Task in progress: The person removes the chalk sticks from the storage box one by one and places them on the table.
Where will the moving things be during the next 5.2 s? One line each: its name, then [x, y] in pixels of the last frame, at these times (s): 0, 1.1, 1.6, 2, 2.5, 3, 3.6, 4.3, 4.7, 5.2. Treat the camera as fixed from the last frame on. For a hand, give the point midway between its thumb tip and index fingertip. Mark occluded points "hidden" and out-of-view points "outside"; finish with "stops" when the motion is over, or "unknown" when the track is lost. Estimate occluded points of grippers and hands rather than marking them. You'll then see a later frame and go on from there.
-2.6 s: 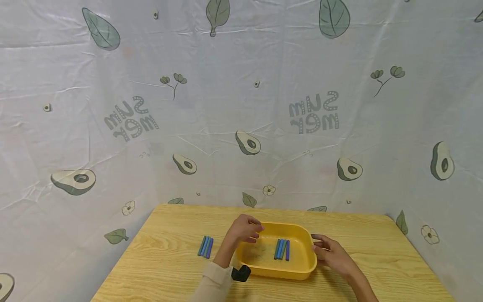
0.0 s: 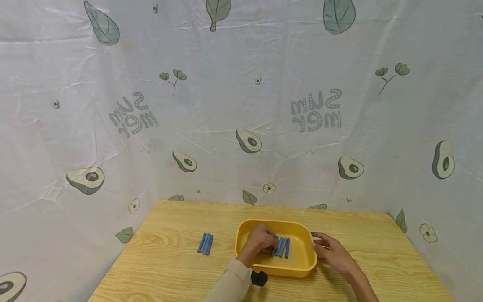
teal chalk stick: [275, 246] [244, 226] [226, 230] [210, 234] [200, 239] stops
left hand: [281, 242] [251, 223] [232, 226] [215, 231] [204, 236] [205, 237] [207, 235] [228, 223] [244, 220] [268, 224]

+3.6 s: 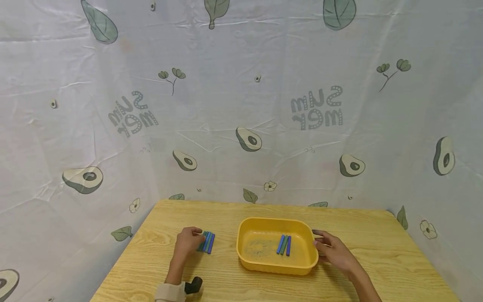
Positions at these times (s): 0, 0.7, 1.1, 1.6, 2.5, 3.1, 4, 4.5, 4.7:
left hand: [208, 234] [229, 222] [244, 219] [269, 223] [286, 237] [288, 240] [287, 238] stops

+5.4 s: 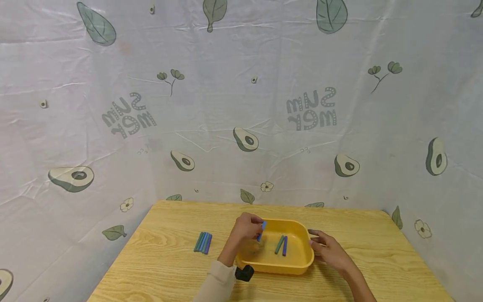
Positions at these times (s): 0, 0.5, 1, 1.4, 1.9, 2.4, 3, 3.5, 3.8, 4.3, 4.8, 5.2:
light blue chalk stick: [261, 232] [242, 229] [219, 230] [203, 231] [193, 235] [196, 240] stops
left hand: [268, 226] [249, 224] [224, 225] [209, 227] [199, 231] [201, 233] [203, 232] [217, 222] [237, 212] [265, 213] [281, 223] [286, 231]

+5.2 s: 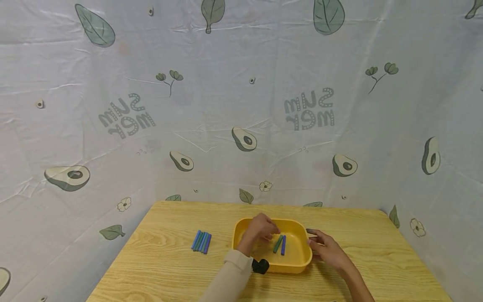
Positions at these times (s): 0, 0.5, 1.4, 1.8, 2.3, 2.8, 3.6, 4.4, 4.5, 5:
green chalk stick: [278, 244] [277, 245] [277, 244] [275, 243] [265, 236] [246, 228] [215, 227] [197, 232] [197, 232] [191, 236]
left hand: [284, 231] [284, 239] [283, 242] [281, 241] [271, 232] [253, 223] [222, 223] [203, 230] [202, 230] [196, 233]

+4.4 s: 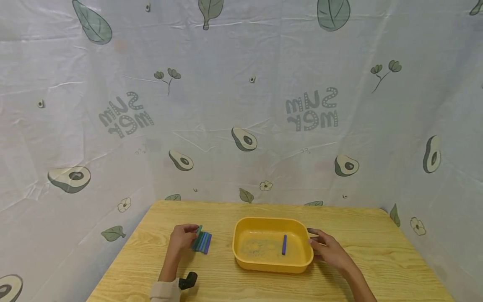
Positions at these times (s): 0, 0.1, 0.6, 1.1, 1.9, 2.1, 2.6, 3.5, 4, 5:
left hand: [202, 231] [202, 231] [196, 234] [197, 235] [200, 229] [208, 226] [226, 219] [262, 221] [275, 225] [286, 241]

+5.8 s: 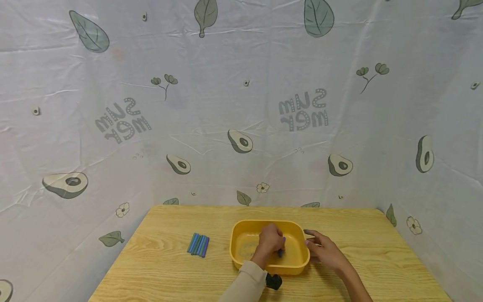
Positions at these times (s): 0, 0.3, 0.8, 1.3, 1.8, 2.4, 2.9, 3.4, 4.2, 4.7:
dark blue chalk stick: [281, 247] [282, 246] [281, 245] [273, 239] [261, 235] [245, 230] [232, 229] [216, 231] [195, 236] [185, 238]
left hand: [289, 242] [288, 243] [288, 241] [281, 235] [268, 229] [251, 226] [239, 224] [222, 227] [201, 231] [190, 233]

